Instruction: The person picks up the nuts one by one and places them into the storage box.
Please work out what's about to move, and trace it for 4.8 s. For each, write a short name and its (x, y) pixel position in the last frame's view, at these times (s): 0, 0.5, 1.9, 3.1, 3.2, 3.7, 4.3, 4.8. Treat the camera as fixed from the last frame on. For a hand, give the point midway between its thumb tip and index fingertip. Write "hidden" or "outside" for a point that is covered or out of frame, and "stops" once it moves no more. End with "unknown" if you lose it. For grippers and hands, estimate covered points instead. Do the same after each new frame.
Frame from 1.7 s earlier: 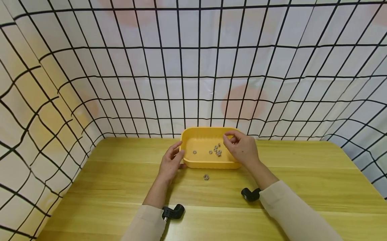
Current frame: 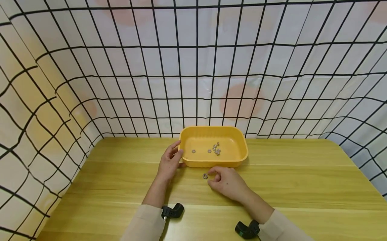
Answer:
large silver hex nut: (205, 176) (205, 176) (207, 172) (213, 151) (212, 149) (210, 144) (208, 142) (203, 154)
right hand: (210, 179) (207, 177) (209, 174) (215, 154) (215, 152) (212, 145) (210, 143) (212, 141)

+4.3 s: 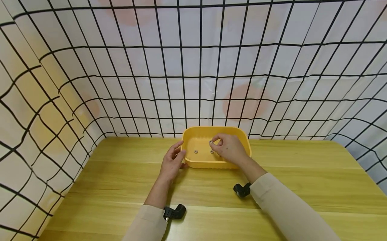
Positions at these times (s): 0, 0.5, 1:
large silver hex nut: (211, 143) (205, 155) (205, 155)
right hand: (213, 144) (215, 142) (221, 139)

